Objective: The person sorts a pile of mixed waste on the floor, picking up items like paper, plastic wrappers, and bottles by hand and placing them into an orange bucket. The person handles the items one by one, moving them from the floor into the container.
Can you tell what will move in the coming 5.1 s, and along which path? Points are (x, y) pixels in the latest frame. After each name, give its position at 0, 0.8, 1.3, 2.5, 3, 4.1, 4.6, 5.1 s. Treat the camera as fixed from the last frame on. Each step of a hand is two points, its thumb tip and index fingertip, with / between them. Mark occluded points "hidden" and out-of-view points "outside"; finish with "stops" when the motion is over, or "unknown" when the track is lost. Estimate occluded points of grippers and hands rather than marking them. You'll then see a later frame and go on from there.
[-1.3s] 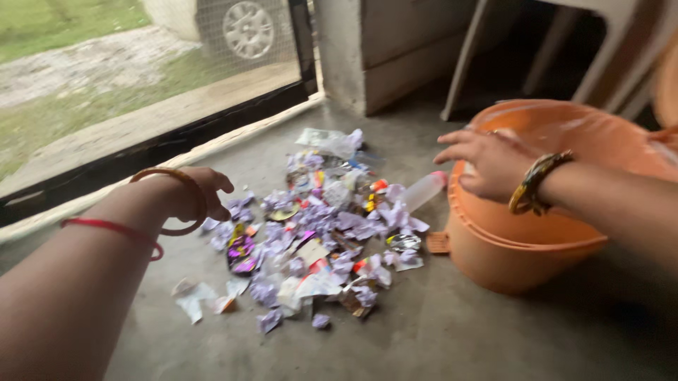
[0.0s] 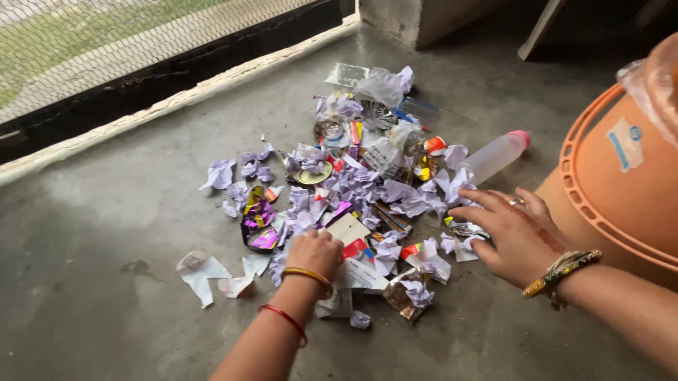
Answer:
left hand: (329, 261)/(334, 253) (433, 45)/(401, 41) outside (251, 135)/(243, 99) (325, 125)/(317, 105) (340, 154)/(334, 117) (366, 85)/(360, 50) (235, 110)/(228, 69)
right hand: (475, 246)/(451, 211) outside outside (646, 129)/(627, 81) (550, 120)/(532, 89) (590, 140)/(576, 78) (573, 110)/(560, 41) (607, 153)/(568, 56)

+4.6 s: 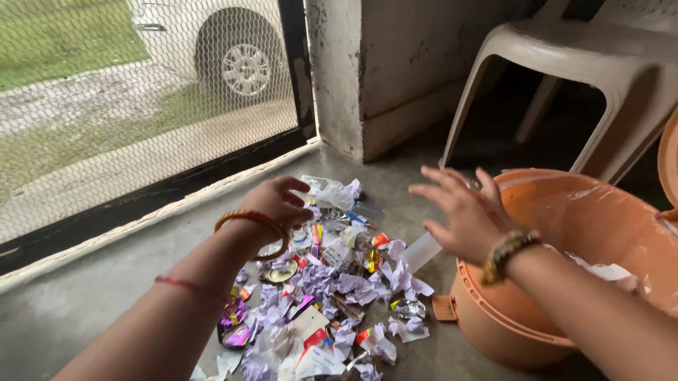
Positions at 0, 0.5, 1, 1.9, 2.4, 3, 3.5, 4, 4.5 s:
round metal can lid: (281, 271) (281, 271) (281, 271) (281, 271) (281, 271) (281, 271) (290, 263) (309, 234) (343, 181)
left hand: (310, 214)/(307, 191) (224, 236)/(220, 208) (178, 260)/(181, 233) (208, 212)/(216, 189) (192, 252)/(208, 228) (250, 267)/(256, 267) (272, 279)/(278, 278) (284, 248)/(286, 250) (323, 181)/(325, 185)
right hand: (429, 226)/(415, 189) (431, 256)/(404, 207) (371, 243)/(346, 211) (360, 248)/(334, 211) (352, 243)/(326, 197) (357, 259)/(345, 230) (348, 257)/(338, 239) (351, 251)/(345, 238) (394, 221)/(397, 199)

